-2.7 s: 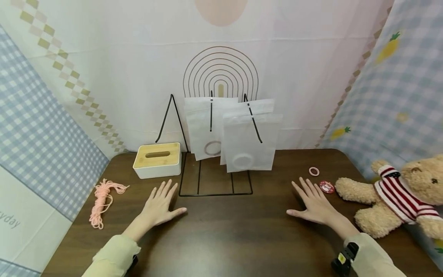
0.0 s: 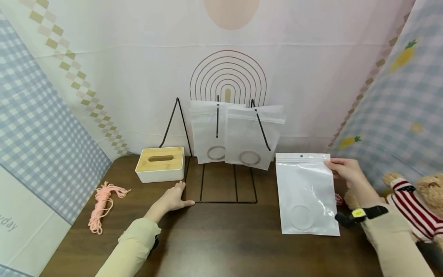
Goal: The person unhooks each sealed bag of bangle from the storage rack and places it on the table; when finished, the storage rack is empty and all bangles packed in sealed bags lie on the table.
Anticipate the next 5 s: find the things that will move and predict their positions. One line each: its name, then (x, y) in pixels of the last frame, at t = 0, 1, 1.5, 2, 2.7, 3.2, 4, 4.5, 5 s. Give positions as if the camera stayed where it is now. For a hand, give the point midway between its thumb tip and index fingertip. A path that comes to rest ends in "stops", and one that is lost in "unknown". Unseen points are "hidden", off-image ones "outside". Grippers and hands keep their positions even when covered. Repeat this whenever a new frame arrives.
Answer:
white sealed bag with brown bangle: (253, 139) (253, 139) (253, 139) (253, 139) (254, 144) (258, 160) (270, 186) (299, 217) hidden

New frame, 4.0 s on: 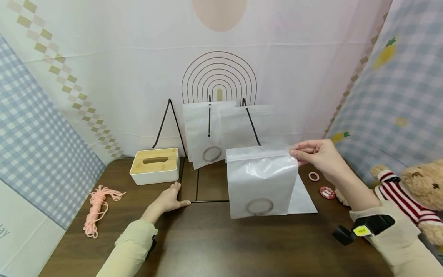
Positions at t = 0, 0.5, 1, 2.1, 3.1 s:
white sealed bag with brown bangle: (262, 182) (289, 211) hidden (300, 248) (300, 248)
right hand: (292, 152) (321, 178) unknown

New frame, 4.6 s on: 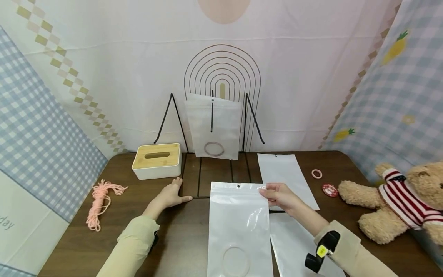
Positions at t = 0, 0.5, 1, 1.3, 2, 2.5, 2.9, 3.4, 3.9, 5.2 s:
white sealed bag with cream bangle: (239, 232) (241, 242) (241, 244) (241, 240) stops
white sealed bag with mauve bangle: (214, 129) (214, 129) (214, 129) (214, 129) (214, 129) (214, 129) (215, 129) (215, 130) (215, 131) (215, 155)
right hand: (260, 192) (257, 206) (257, 207) (250, 189) (247, 185) (246, 185) unknown

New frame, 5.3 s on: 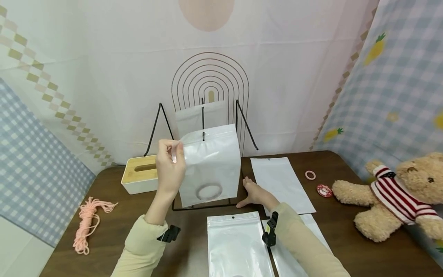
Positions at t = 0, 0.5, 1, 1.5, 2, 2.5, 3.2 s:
white sealed bag with mauve bangle: (210, 165) (202, 180) (174, 237) (167, 256) (174, 253) stops
white sealed bag with white bangle: (201, 117) (201, 117) (201, 117) (201, 117) (201, 117) (201, 117) (205, 132)
left hand: (182, 144) (177, 153) (151, 200) (149, 230) (161, 212) (186, 166) (185, 113)

